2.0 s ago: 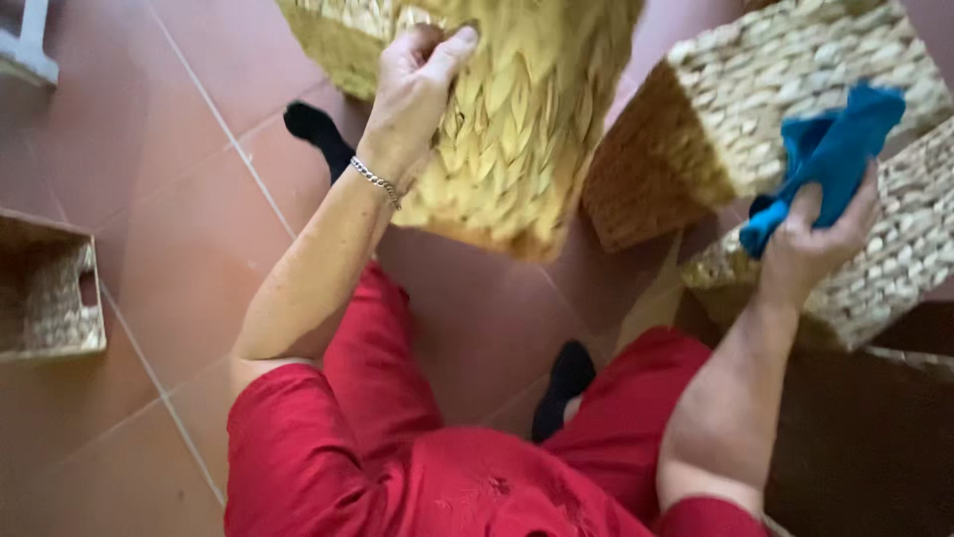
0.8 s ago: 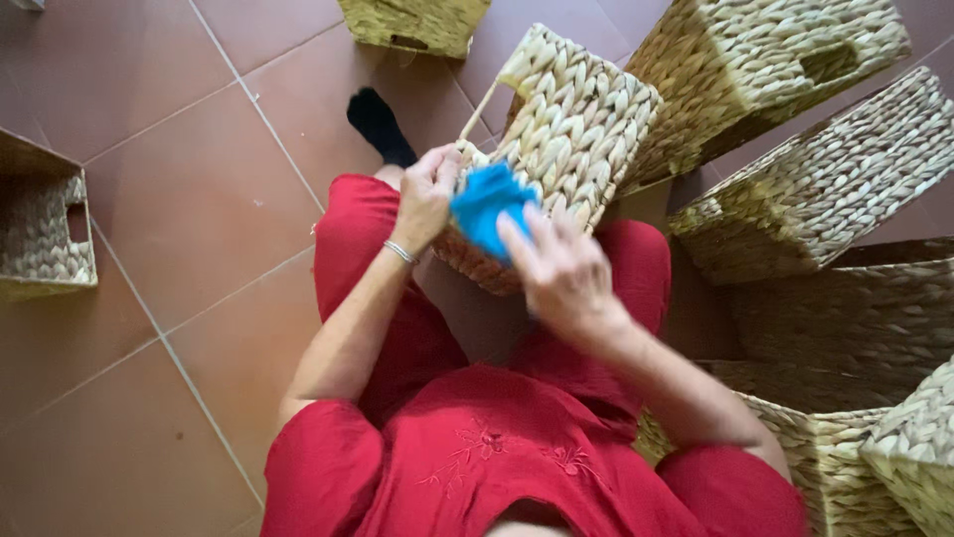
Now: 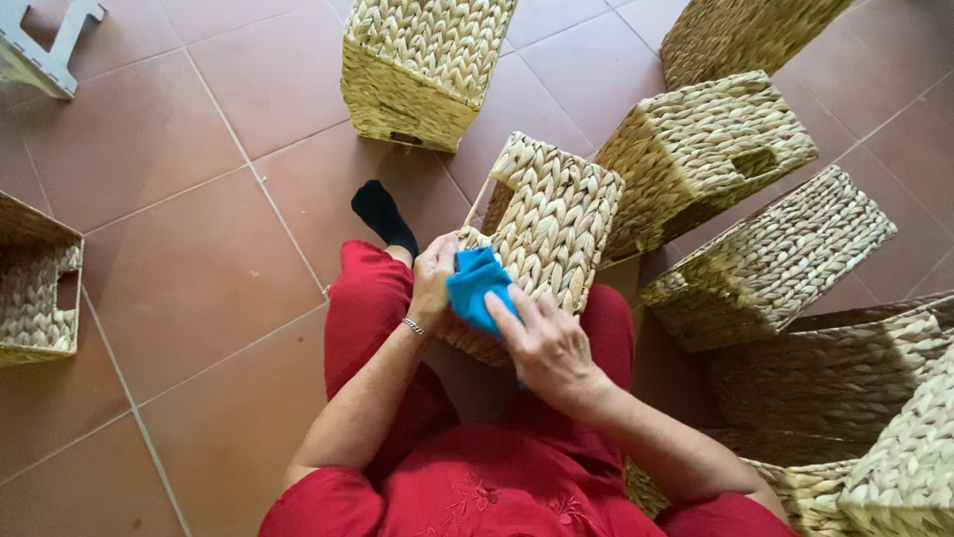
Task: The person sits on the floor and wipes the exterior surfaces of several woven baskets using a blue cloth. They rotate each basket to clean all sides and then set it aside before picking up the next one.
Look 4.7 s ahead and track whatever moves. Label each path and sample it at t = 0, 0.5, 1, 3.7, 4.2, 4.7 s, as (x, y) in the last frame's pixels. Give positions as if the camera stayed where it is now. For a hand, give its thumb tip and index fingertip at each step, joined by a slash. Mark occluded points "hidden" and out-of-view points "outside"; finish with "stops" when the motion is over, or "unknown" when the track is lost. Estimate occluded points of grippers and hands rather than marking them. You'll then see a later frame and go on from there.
woven rectangular basket: (537, 243) (501, 245) (528, 236) (485, 258) (485, 258) (519, 267)
blue cloth: (480, 289) (524, 124) (477, 255) (557, 149) (518, 323) (543, 192)
right hand: (522, 324)/(501, 292) (547, 149)/(551, 115) (497, 289)/(491, 259) (572, 178)/(581, 149) (513, 325)/(494, 303) (568, 174)/(563, 161)

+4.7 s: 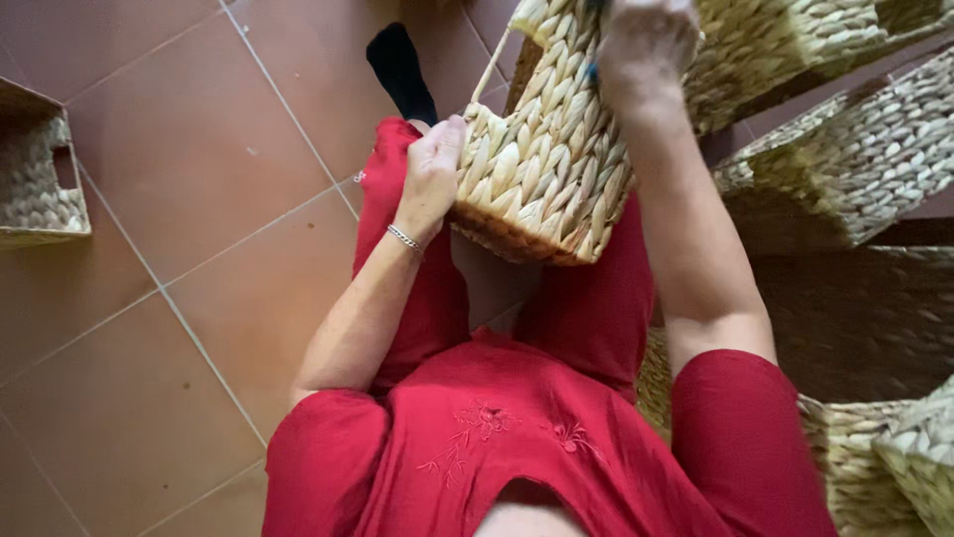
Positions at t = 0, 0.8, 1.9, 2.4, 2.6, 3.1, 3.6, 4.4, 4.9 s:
woven rectangular basket: (549, 137) (556, 134) (571, 126) (564, 125) (556, 125) (577, 114) (568, 126) (545, 136) (496, 207)
blue cloth: (595, 30) (608, 15) (543, 98) outside outside (554, 110) (621, 35) (688, 22) (654, 96)
left hand: (453, 122)/(477, 136) (457, 123)/(484, 132) (469, 118)/(491, 128) (480, 117)/(501, 130) (471, 122)/(492, 131) (477, 115)/(495, 127) (472, 121)/(489, 134) (441, 165)/(454, 167) (461, 15)/(463, 48)
right hand: (634, 2)/outside (648, 1)/(638, 2) (561, 143)/(558, 99) outside (650, 13)/outside (594, 149)/(577, 115) (627, 78)/(635, 35) (699, 35)/outside (687, 103)/(674, 80)

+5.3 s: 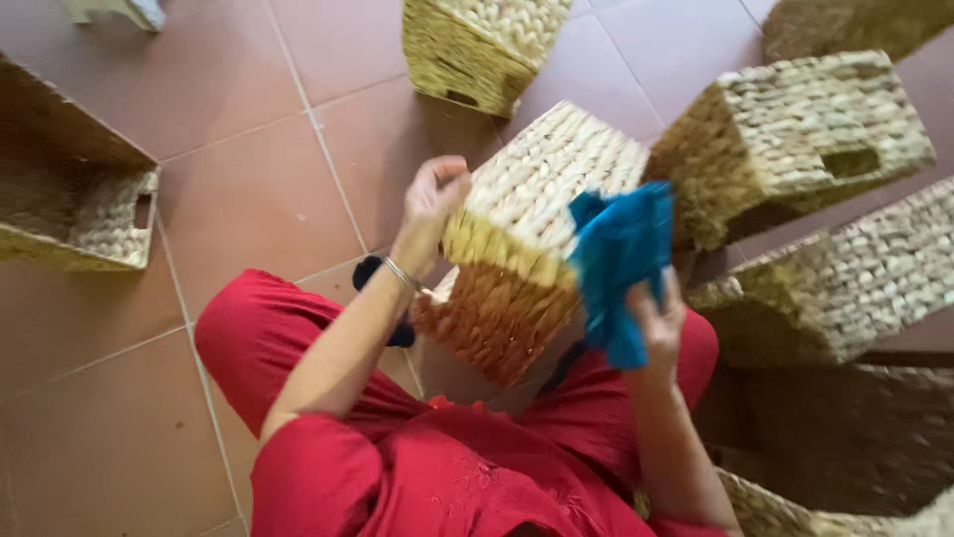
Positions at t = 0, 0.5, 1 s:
blue cloth: (620, 265) (476, 255) (578, 141)
left hand: (466, 182)/(462, 167) (448, 256)/(450, 263) (451, 253)/(446, 274)
right hand: (626, 281)/(626, 260) (496, 293)/(490, 256) (584, 170)/(578, 135)

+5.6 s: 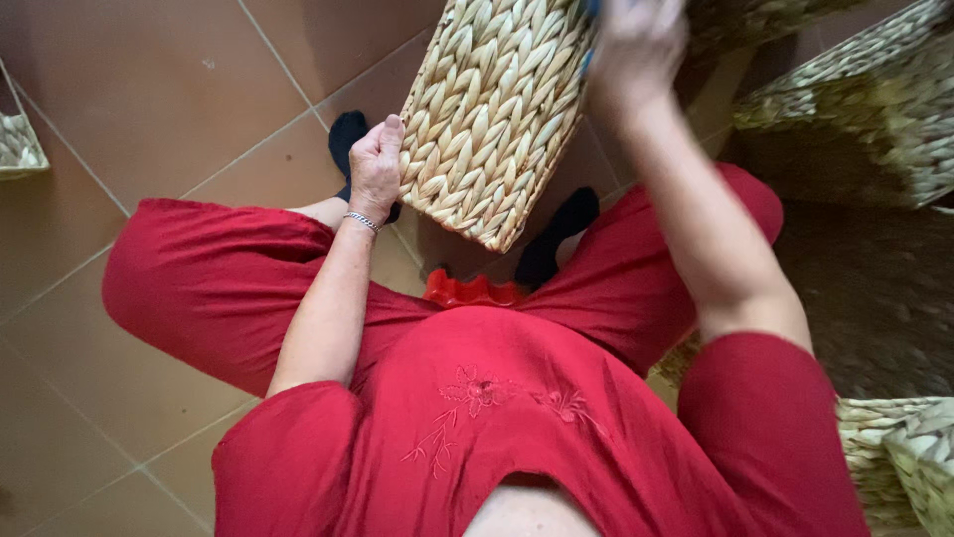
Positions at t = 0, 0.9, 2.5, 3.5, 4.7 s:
woven rectangular basket: (499, 104) (514, 78) (509, 85) (529, 24) (519, 56)
blue cloth: (592, 12) outside outside outside outside
left hand: (395, 118)/(413, 129) (400, 119)/(408, 143) (390, 111)/(405, 145) (396, 80)/(414, 112) outside
right hand: (609, 38)/outside outside outside outside outside

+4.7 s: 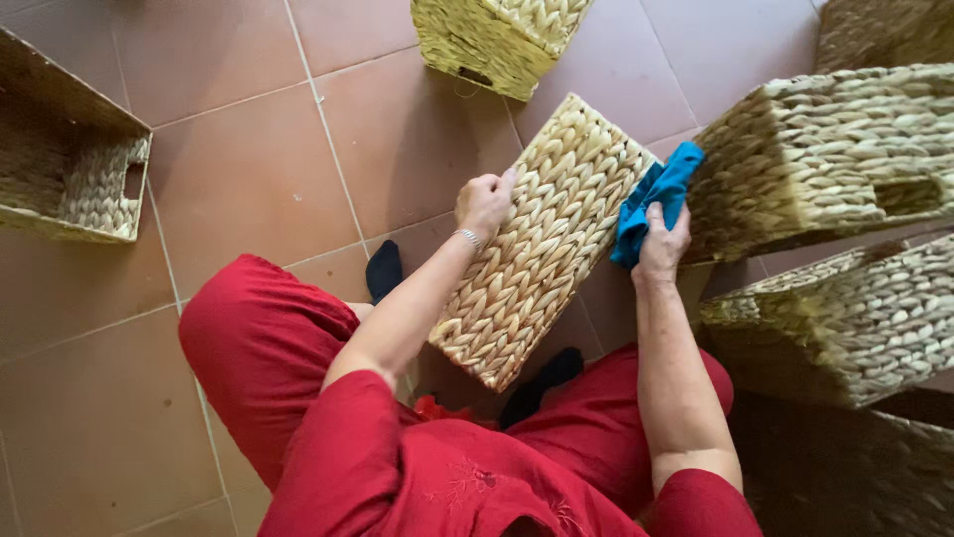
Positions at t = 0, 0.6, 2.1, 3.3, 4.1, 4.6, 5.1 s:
woven rectangular basket: (540, 246) (577, 184) (582, 209) (568, 225) (570, 221) (580, 213) (546, 233)
blue cloth: (656, 201) (656, 267) (513, 278) (624, 97) (641, 131) (542, 268) (585, 95)
left hand: (517, 163)/(508, 190) (459, 211)/(505, 214) (495, 204)/(519, 216) (485, 225)/(504, 228) (491, 223)/(509, 210) (475, 217)/(497, 216) (459, 240)/(473, 230)
right hand: (658, 190)/(680, 174) (647, 288)/(678, 262) (554, 328)/(526, 291) (647, 119)/(654, 79) (665, 164)/(675, 132) (565, 323)/(550, 286) (605, 131)/(608, 95)

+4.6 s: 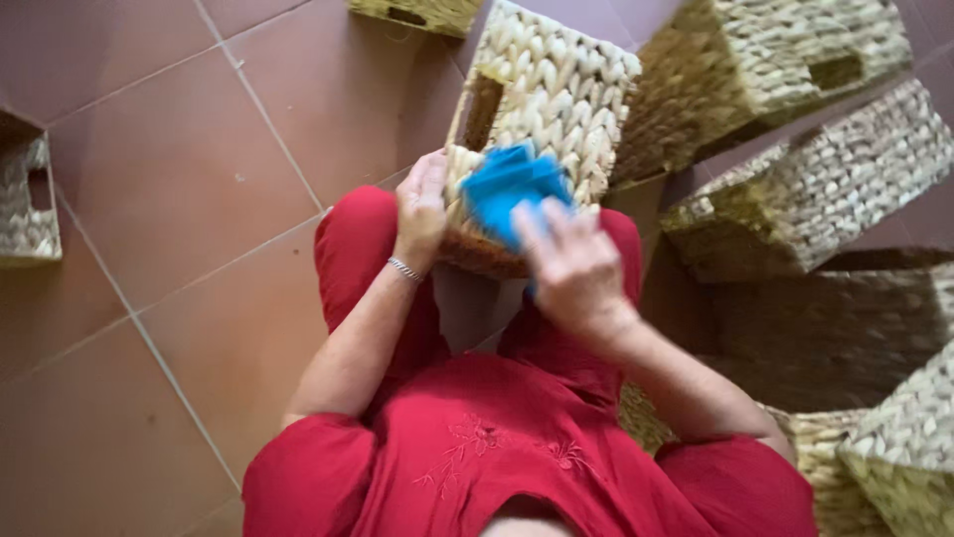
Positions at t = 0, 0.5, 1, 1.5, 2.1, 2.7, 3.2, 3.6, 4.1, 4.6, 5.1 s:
woven rectangular basket: (537, 137) (507, 165) (506, 146) (501, 171) (515, 170) (524, 167) (525, 173) (530, 165) (527, 172) (472, 250) (494, 204)
blue cloth: (514, 192) (523, 14) (469, 228) (552, 54) (525, 88) (491, 227) (567, 9) (517, 222) (589, 33) (583, 122) (582, 169)
left hand: (435, 159)/(456, 156) (423, 184)/(435, 173) (395, 185)/(431, 187) (416, 190)/(433, 182) (430, 180)/(447, 177) (438, 177)/(473, 180) (449, 166)/(481, 171) (454, 164)/(475, 167) (448, 182)/(467, 185) (403, 178)/(413, 168) (412, 135)/(417, 147)
right hand: (545, 242)/(526, 208) (547, 50)/(545, 11) (484, 271)/(481, 238) (557, 114)/(569, 62) (556, 125)/(548, 86) (512, 277)/(502, 238) (589, 60)/(594, 7) (541, 277)/(531, 237) (619, 85)/(619, 33) (605, 139)/(590, 125) (602, 202)/(602, 170)

